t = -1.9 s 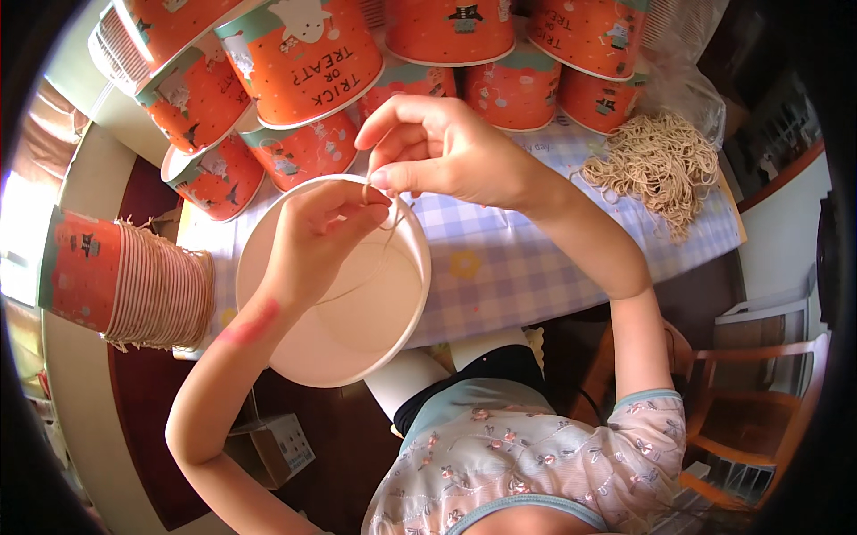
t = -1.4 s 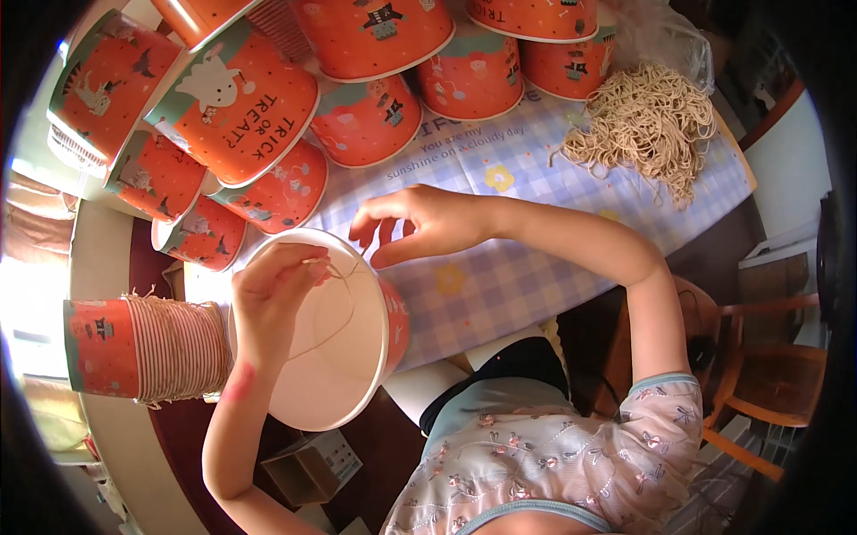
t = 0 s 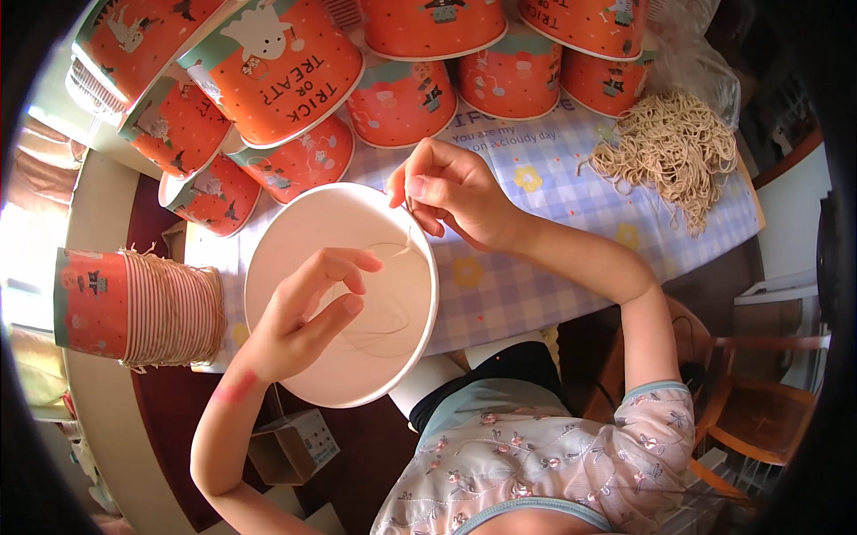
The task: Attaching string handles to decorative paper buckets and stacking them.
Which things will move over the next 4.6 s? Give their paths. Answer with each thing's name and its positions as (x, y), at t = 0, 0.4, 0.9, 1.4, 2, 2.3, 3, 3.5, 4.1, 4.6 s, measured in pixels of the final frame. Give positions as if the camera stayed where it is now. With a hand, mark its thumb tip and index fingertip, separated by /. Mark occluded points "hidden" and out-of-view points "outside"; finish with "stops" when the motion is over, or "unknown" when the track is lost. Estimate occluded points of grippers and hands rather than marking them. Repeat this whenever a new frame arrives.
beige twine handle string: (404, 249) (414, 240) (418, 236) (409, 226) (381, 227) (387, 223) (373, 210) (369, 204) (370, 192) (366, 194)
left hand: (360, 304)/(359, 292) (410, 257)/(404, 240) (416, 239)/(418, 273) (410, 224)/(422, 245) (384, 237)/(387, 236) (389, 224)/(370, 220) (369, 218)/(356, 185) (347, 206)/(344, 177) (362, 204)/(376, 165) (345, 208)/(339, 168)
right hand: (409, 185)/(417, 191) (402, 207)/(410, 191) (412, 201)/(422, 191) (409, 212)/(421, 195) (409, 221)/(410, 193) (410, 209)/(411, 174) (404, 204)/(407, 178) (393, 198)/(395, 174) (385, 218)/(380, 194) (386, 214)/(380, 198)

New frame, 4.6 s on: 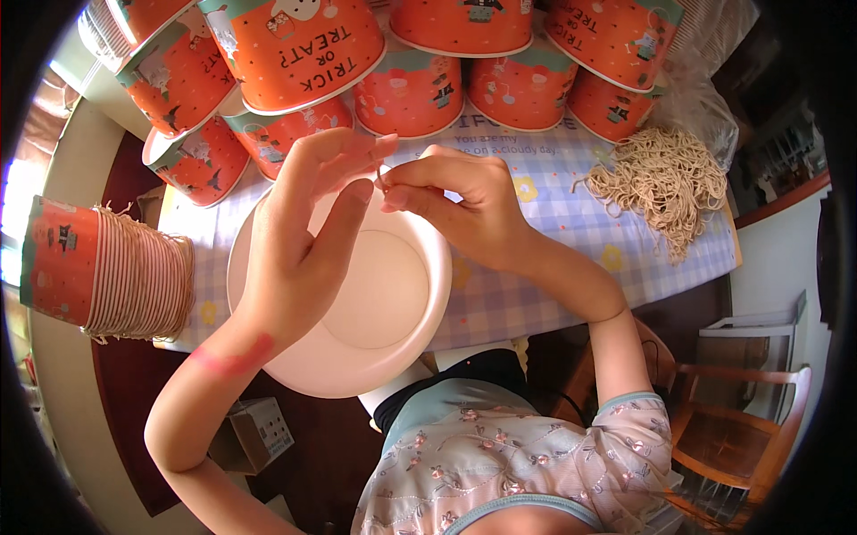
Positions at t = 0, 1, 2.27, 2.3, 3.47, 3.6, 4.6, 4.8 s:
beige twine handle string: (379, 177) (386, 161) (398, 188) (398, 188) (397, 188) (398, 187) (418, 205) (418, 201)
left hand: (357, 187)/(359, 143) (336, 189)/(336, 162) (384, 207)/(384, 194) (386, 207)/(385, 195) (405, 226)/(412, 216) (402, 224)/(409, 213) (406, 211)/(409, 203) (406, 211)/(406, 199)
right hand: (394, 201)/(389, 183) (398, 190)/(384, 190) (397, 177)/(381, 177) (397, 177)/(381, 176) (406, 171)/(393, 174) (405, 169)/(392, 172) (432, 219)/(404, 150) (432, 217)/(406, 134)

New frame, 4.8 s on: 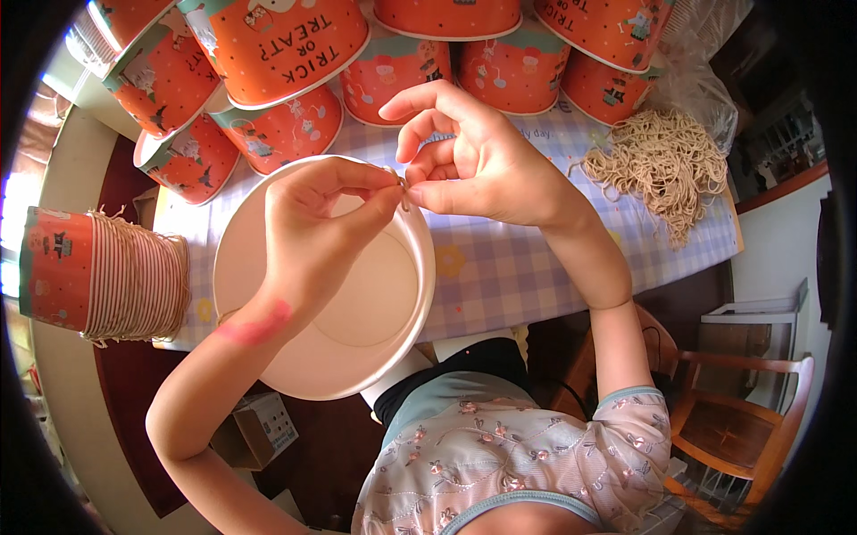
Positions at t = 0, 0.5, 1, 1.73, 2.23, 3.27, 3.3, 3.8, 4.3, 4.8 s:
orange paper bucket with white interior: (325, 277) (323, 280) (321, 280) (319, 280) (317, 280) (313, 280) stops
beige twine handle string: (403, 187) (401, 190) (401, 197) (387, 193) (394, 198) (398, 196) (397, 195) (397, 204) (395, 219) (399, 214)
left hand: (392, 198)/(391, 186) (392, 193)/(387, 166) (384, 197)/(396, 184) (376, 204)/(382, 191) (379, 209)/(384, 188) (368, 216)/(373, 207) (369, 217)/(374, 209) (349, 236)/(368, 220) (353, 241)/(369, 226) (386, 229)/(395, 292)
right hand: (418, 204)/(389, 119) (419, 203)/(394, 117) (423, 202)/(403, 122) (405, 206)/(393, 194) (419, 194)/(410, 191) (447, 117)/(446, 122) (445, 114)/(443, 119) (443, 142)/(456, 150) (456, 165)/(466, 174) (444, 165)/(442, 167)

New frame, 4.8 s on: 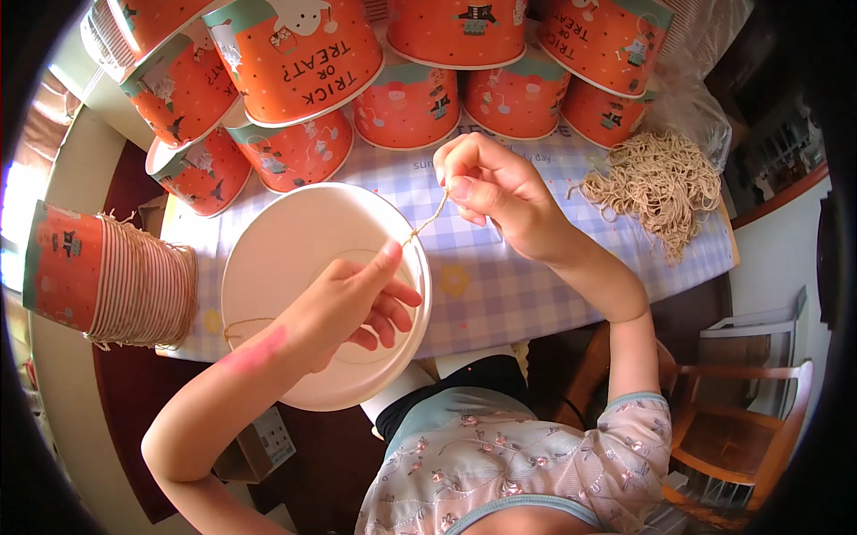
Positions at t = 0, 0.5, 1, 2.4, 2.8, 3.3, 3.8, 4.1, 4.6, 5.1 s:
beige twine handle string: (412, 234) (409, 233) (390, 218) (397, 229) (397, 231) (398, 235) (396, 233) (396, 241) (400, 239) (408, 239)
left hand: (399, 248)/(405, 307) (374, 217)/(380, 233) (372, 230)/(376, 228) (380, 228)/(381, 220) (383, 228)/(382, 220) (382, 225)/(373, 221) (373, 232)/(394, 226) (388, 244)/(396, 232) (393, 244)/(398, 234) (394, 235)/(398, 230)
right hand: (456, 190)/(453, 192) (445, 184)/(443, 186) (425, 205)/(403, 177) (403, 223)/(388, 186) (414, 225)/(400, 183) (408, 232)/(387, 189) (410, 234)/(391, 191) (411, 236)/(390, 191) (413, 237)/(395, 189) (417, 234)/(400, 187)

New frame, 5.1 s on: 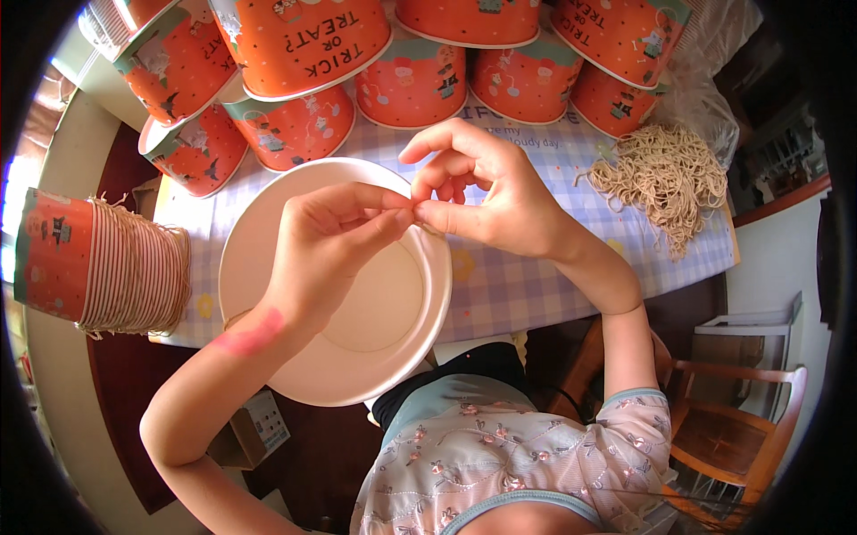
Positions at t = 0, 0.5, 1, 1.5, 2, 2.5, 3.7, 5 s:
orange paper bucket with white interior: (335, 281) (333, 285) (333, 284) (333, 281) (335, 281) (332, 284) (318, 296) (312, 317)
beige twine handle string: (418, 221) (412, 221) (406, 214) (406, 212) (409, 210) (405, 213) (394, 230) (377, 291)
left hand: (403, 216)/(407, 210) (393, 211)/(406, 197) (390, 208)/(401, 198) (392, 214)/(401, 204) (398, 221)/(398, 209) (390, 216)/(387, 219) (371, 231)/(368, 225) (343, 268)/(357, 293)
right hand: (427, 215)/(410, 164) (421, 216)/(404, 160) (421, 222)/(405, 159) (420, 211)/(406, 164) (421, 211)/(405, 164) (420, 215)/(406, 168) (410, 245)/(426, 192) (409, 280)/(404, 271)

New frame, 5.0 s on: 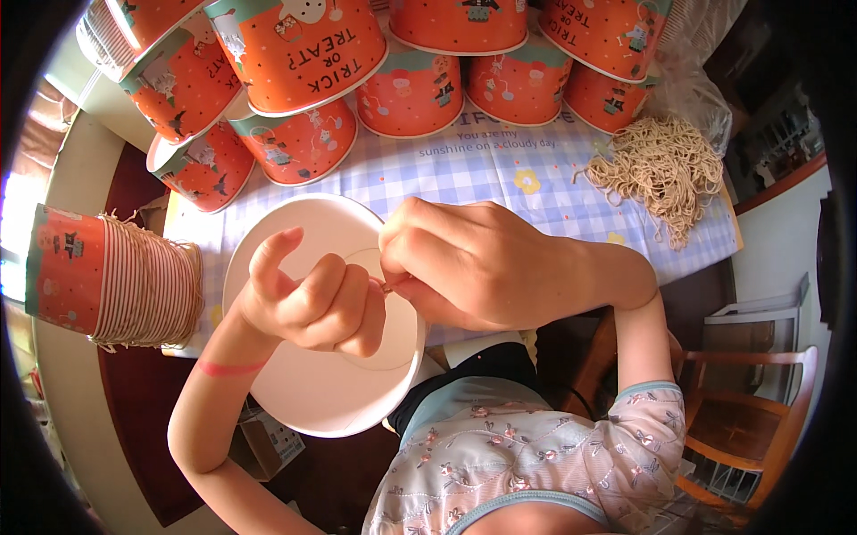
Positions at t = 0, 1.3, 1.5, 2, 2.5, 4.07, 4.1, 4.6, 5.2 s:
orange paper bucket with white interior: (325, 314) (317, 321) (315, 318) (317, 316) (327, 313) (353, 305) (354, 304) (351, 304) (356, 315)
beige twine handle string: (384, 288) (385, 281) (378, 269) (383, 262) (397, 263) (443, 269) (444, 269) (436, 273) (370, 286)
left hand: (352, 269)/(366, 290) (357, 274)/(359, 277) (346, 275)/(349, 269) (349, 269)/(346, 255) (354, 268)/(360, 263) (385, 298)/(401, 288) (386, 296)/(402, 287) (374, 299)/(384, 288) (266, 331)/(257, 331)
right hand: (414, 277)/(408, 267) (409, 277)/(409, 274) (401, 251)/(398, 247) (416, 250)/(392, 239) (415, 265)/(400, 232) (493, 259)/(489, 257) (493, 259)/(490, 258) (492, 260)/(491, 262) (484, 244)/(493, 237)

